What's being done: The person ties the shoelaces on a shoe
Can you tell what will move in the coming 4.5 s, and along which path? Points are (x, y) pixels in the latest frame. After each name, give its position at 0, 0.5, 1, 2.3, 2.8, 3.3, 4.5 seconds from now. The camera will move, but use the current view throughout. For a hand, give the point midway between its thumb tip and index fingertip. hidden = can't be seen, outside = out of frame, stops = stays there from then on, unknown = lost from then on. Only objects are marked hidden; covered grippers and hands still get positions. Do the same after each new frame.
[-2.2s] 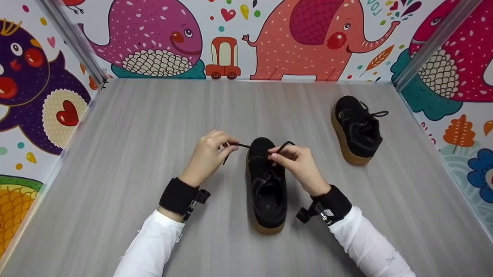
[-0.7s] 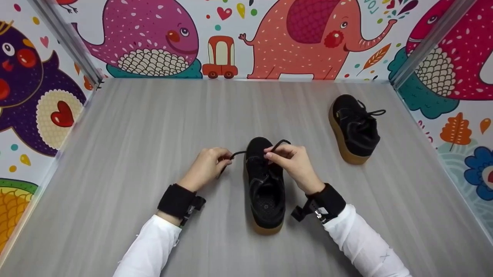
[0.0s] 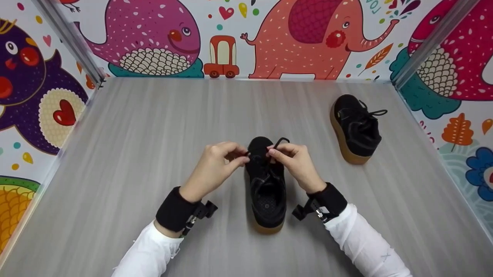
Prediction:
left hand: (248, 161) (267, 170) (273, 179) (262, 164) (266, 168) (262, 167) (215, 168)
right hand: (268, 155) (268, 155) (268, 156) (269, 157) (269, 158) (269, 158) (279, 163)

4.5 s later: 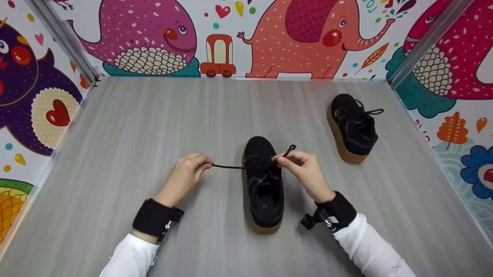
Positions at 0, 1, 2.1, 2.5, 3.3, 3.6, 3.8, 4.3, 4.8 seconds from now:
left hand: (212, 168) (185, 173) (192, 183) (195, 190) (228, 182) (244, 178) (246, 177) (246, 173) (258, 165)
right hand: (276, 163) (285, 172) (287, 176) (285, 176) (285, 172) (281, 170) (279, 168) (278, 164) (274, 157)

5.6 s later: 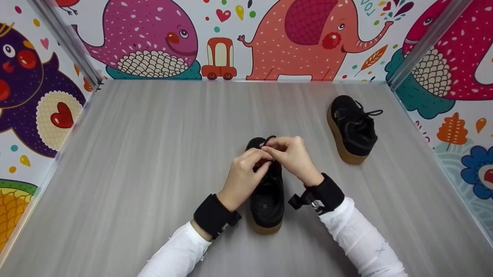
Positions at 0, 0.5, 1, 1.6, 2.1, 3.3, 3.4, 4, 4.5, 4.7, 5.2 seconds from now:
black shoelace: (267, 156) (268, 157) (264, 155) (264, 156) (268, 159) (256, 161) (256, 161) (255, 164) (256, 163) stops
left hand: (271, 164) (270, 163) (264, 158) (265, 161) (265, 161) (237, 155) (233, 156) (228, 166) (241, 168) (248, 164) (256, 166)
right hand: (263, 152) (262, 152) (261, 154) (268, 153) (265, 169) stops

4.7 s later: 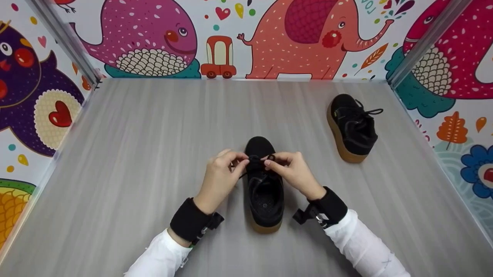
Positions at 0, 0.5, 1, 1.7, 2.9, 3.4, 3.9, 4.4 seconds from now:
black shoelace: (258, 162) (260, 162) (260, 162) (267, 159) (263, 160) (265, 161) stops
left hand: (248, 164) (256, 166) (256, 163) (265, 160) (258, 154) (266, 159) (267, 162) (268, 165)

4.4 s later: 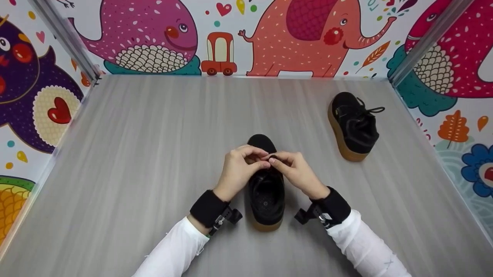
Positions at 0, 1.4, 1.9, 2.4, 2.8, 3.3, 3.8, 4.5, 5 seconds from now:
black shoelace: (270, 160) (273, 164) (273, 165) (272, 164) (273, 165) (272, 164) (271, 164) (266, 167) (265, 170)
left hand: (269, 162) (271, 166) (271, 166) (269, 166) (272, 166) (268, 168) (262, 169) (249, 173) (241, 176)
right hand: (265, 163) (275, 170) (271, 168) (270, 170) (272, 168) (274, 168) (280, 169) (288, 171) (291, 171)

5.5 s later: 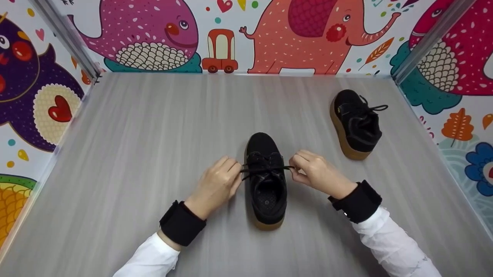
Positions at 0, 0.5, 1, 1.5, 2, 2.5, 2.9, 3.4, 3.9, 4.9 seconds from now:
black shoe with tan sole: (266, 182) (266, 182) (266, 182) (266, 182) (266, 182) (266, 182) (266, 182) (265, 182) (267, 182) (315, 145)
black shoelace: (267, 169) (268, 168) (267, 169) (266, 171) (265, 173) (266, 171) (268, 170) (268, 170) (269, 171) (322, 138)
left hand: (241, 175) (252, 173) (240, 172) (235, 175) (235, 176) (241, 175) (239, 179) (250, 186) (259, 186) (307, 152)
right hand: (294, 171) (285, 171) (295, 171) (297, 174) (297, 178) (291, 175) (292, 176) (285, 183) (281, 181) (332, 151)

